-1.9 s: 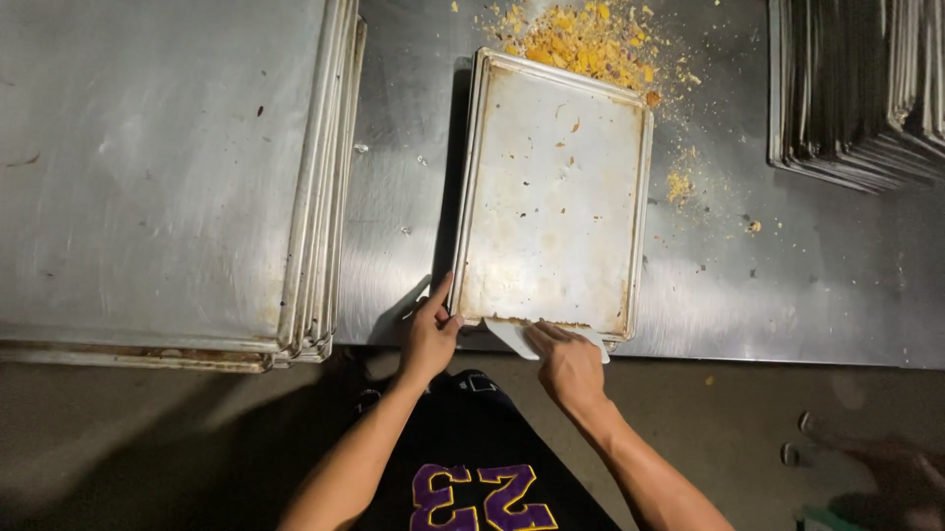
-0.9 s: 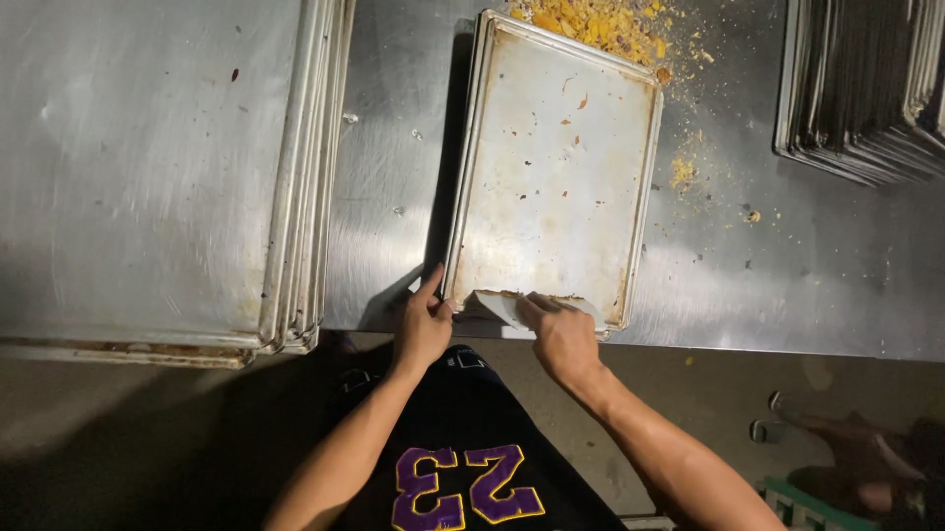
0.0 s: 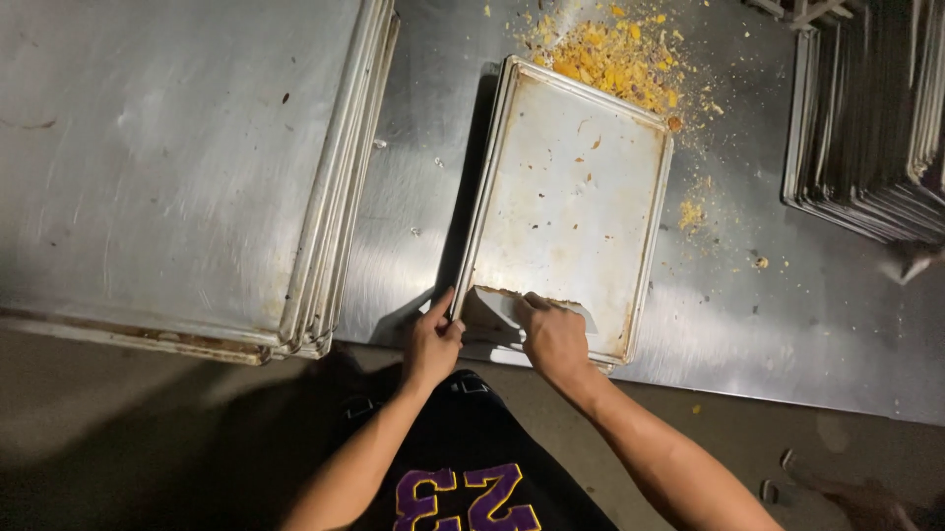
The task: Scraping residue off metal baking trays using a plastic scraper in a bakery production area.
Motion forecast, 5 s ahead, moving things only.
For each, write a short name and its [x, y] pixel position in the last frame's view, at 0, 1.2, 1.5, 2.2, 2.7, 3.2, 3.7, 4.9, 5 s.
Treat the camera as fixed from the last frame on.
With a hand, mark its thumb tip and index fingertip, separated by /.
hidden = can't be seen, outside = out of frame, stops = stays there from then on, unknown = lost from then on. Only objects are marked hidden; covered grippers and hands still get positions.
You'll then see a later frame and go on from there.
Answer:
white plastic scraper: [532, 310] [603, 100] [575, 320] [595, 193] [606, 369] [595, 319] [580, 229] [587, 83] [590, 71]
metal baking tray: [569, 211] [568, 221] [564, 211] [563, 217] [561, 214] [557, 213] [570, 216] [545, 221] [544, 225]
left hand: [458, 324]/[451, 289] [458, 325]/[450, 291] [461, 320]/[442, 310] [457, 326]/[441, 315] [458, 326]/[443, 314] [457, 327]/[441, 315] [461, 325]/[446, 333] [438, 315]/[426, 324] [434, 317]/[425, 327]
right hand: [539, 321]/[540, 319] [610, 116]/[599, 94] [604, 339]/[580, 307] [610, 207]/[597, 192] [618, 378]/[591, 357] [588, 337]/[582, 325] [589, 236]/[584, 237] [593, 92]/[592, 86] [601, 84]/[598, 72]

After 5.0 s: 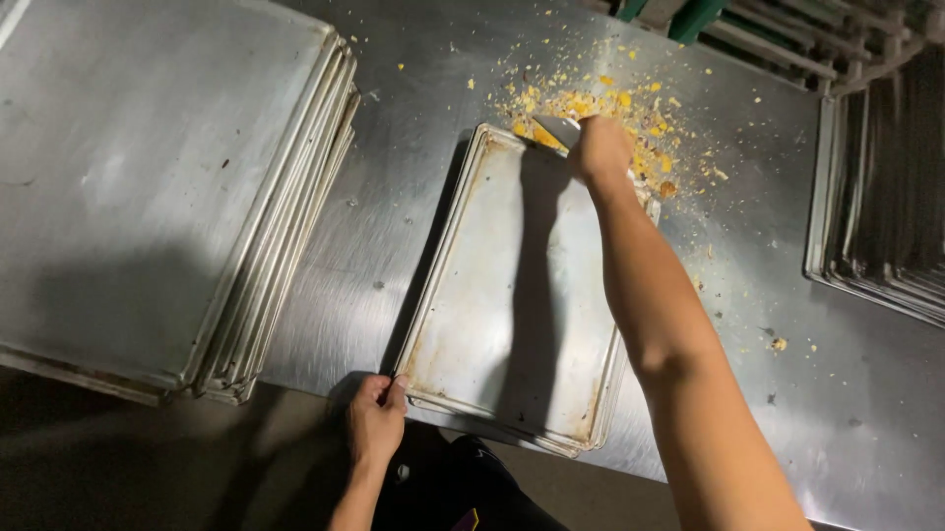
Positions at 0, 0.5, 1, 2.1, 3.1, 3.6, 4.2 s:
white plastic scraper: [573, 139] [802, 320] [633, 276] [494, 396] [522, 221] [500, 243] [483, 284]
metal baking tray: [526, 286] [512, 228] [298, 186] [102, 180] stops
metal baking tray: hidden [556, 369] [556, 369] [556, 369] [517, 264] [516, 255] [513, 252]
left hand: [401, 376]/[394, 384] [393, 304]/[380, 316] outside [327, 387]/[315, 354] [405, 361]/[408, 320] stops
right hand: [584, 151]/[582, 139] [774, 318]/[808, 313] [621, 298]/[658, 276] [526, 426]/[494, 387] [535, 223]/[530, 216] [510, 247]/[503, 245] [495, 298]/[483, 286]

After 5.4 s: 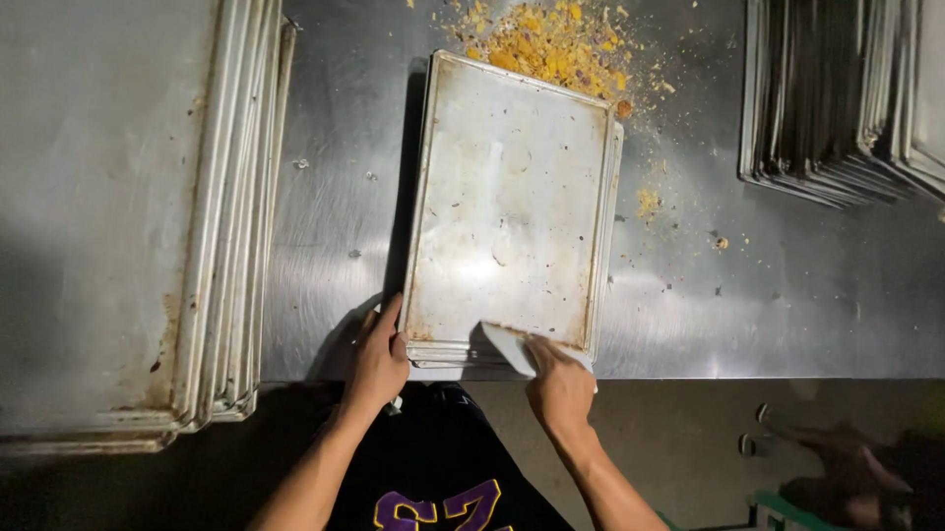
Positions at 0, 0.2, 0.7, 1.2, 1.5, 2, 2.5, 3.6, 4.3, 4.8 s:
white plastic scraper: [532, 348] [544, 239] [533, 314] [559, 94] [589, 97] [745, 265] [593, 97] [542, 309] [464, 335] [464, 312]
metal baking tray: [509, 209] [512, 205] [508, 215] [501, 210] [496, 221] [478, 150] [395, 99] outside stops
metal baking tray: hidden hidden hidden hidden hidden [525, 250] [525, 250] [525, 250] [511, 205] [508, 212]
left hand: [403, 339]/[399, 295] [402, 339]/[399, 295] [397, 336]/[387, 330] [385, 332]/[376, 331] [379, 334]/[370, 329] [344, 139]/[336, 170] [135, 248]/[99, 284] outside [406, 336]/[390, 291] [403, 334]/[387, 292]
right hand: [548, 366]/[530, 336] [557, 256]/[542, 236] [550, 317]/[535, 294] [563, 104]/[564, 106] [595, 120]/[597, 105] [736, 272]/[761, 264] [581, 132]/[594, 120] [544, 337]/[548, 309] [475, 344]/[452, 325] [475, 317]/[459, 307]

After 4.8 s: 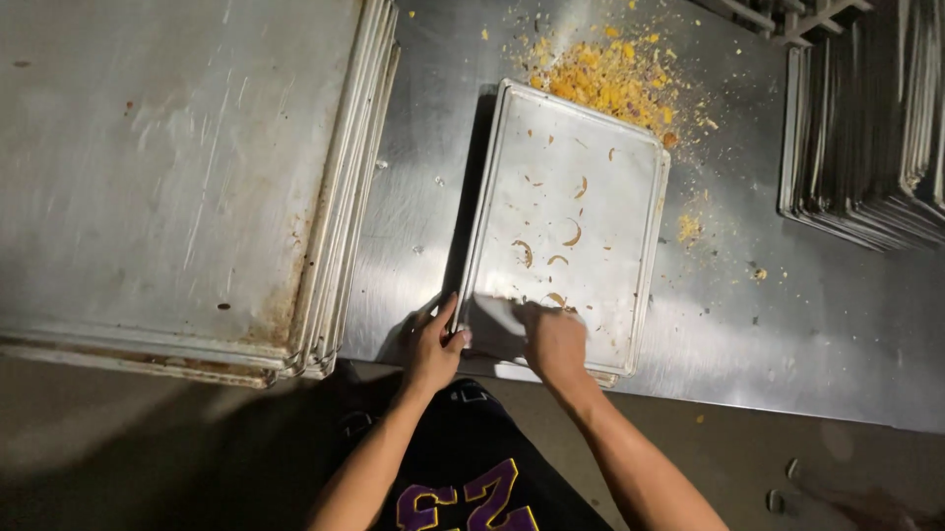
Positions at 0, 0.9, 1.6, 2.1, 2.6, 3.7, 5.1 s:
white plastic scraper: [524, 314] [541, 349] [534, 265] [554, 156] [536, 304] [567, 371] [544, 356]
right hand: [535, 320]/[520, 310] [553, 348]/[530, 334] [546, 264]/[532, 256] [565, 164]/[559, 163] [544, 303]/[533, 290] [589, 387]/[562, 352] [561, 365]/[529, 348]

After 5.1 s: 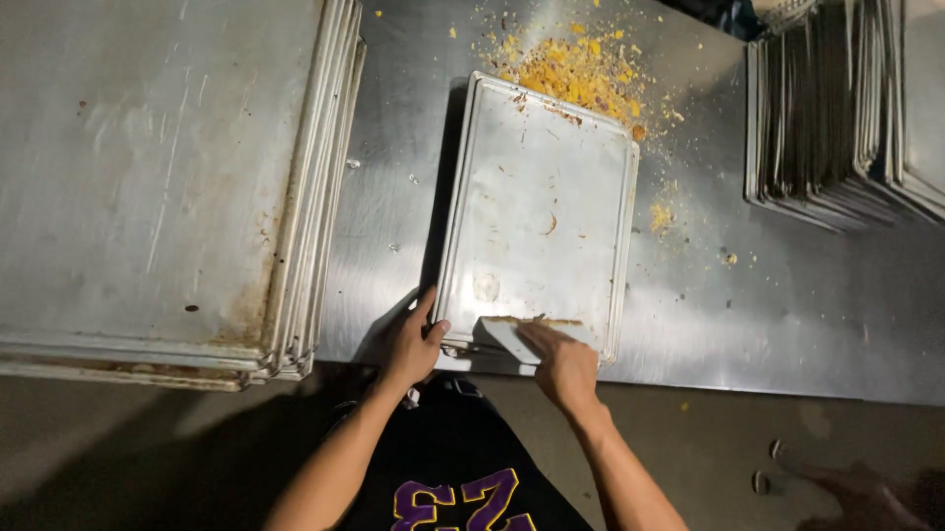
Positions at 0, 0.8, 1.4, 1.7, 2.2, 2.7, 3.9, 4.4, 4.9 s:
white plastic scraper: [534, 338] [548, 91] [576, 271] [580, 242] [601, 249] [604, 248] [560, 328] [562, 309] [600, 97]
right hand: [551, 346]/[519, 330] [550, 102]/[554, 108] [579, 281]/[570, 258] [588, 245]/[583, 249] [602, 253]/[592, 254] [602, 246]/[595, 250] [583, 339]/[561, 317] [569, 319]/[556, 299] [602, 117]/[615, 101]

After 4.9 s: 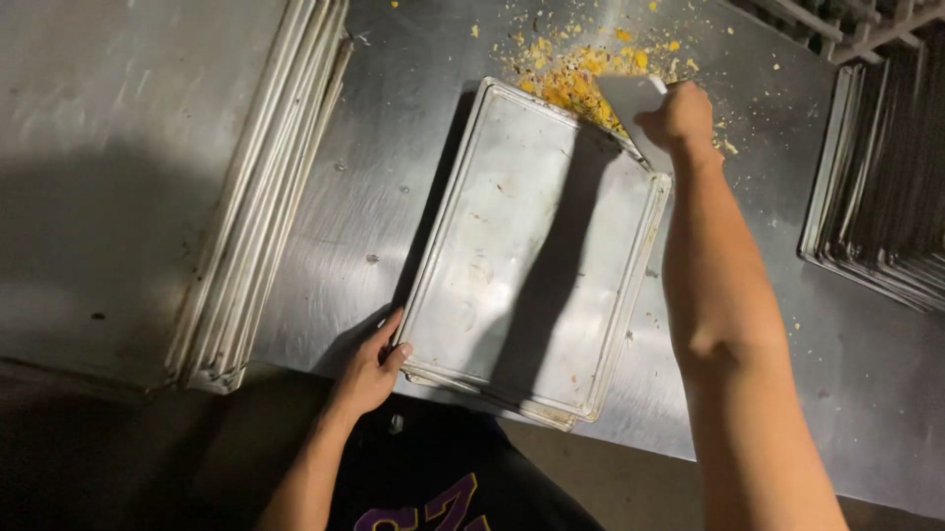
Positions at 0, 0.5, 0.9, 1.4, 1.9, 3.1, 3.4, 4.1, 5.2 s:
white plastic scraper: [632, 109] [539, 375] [546, 260] [672, 210] [619, 355] [705, 361] [677, 354] [519, 354] [558, 79]
metal baking tray: [529, 248] [530, 242] [532, 252] [527, 264] [510, 274] [94, 228] [78, 195] [41, 121] [41, 121]
left hand: [409, 347]/[399, 311] [410, 351]/[400, 313] [409, 354]/[397, 320] [401, 378]/[389, 361] [384, 376]/[373, 375] outside unknown
right hand: [631, 132]/[649, 114] [553, 394]/[520, 354] [561, 263]/[553, 253] [675, 219]/[693, 200] [642, 365]/[630, 351] [698, 370]/[722, 358] [677, 367]/[703, 358] [545, 385]/[522, 341] [556, 86]/[559, 86]

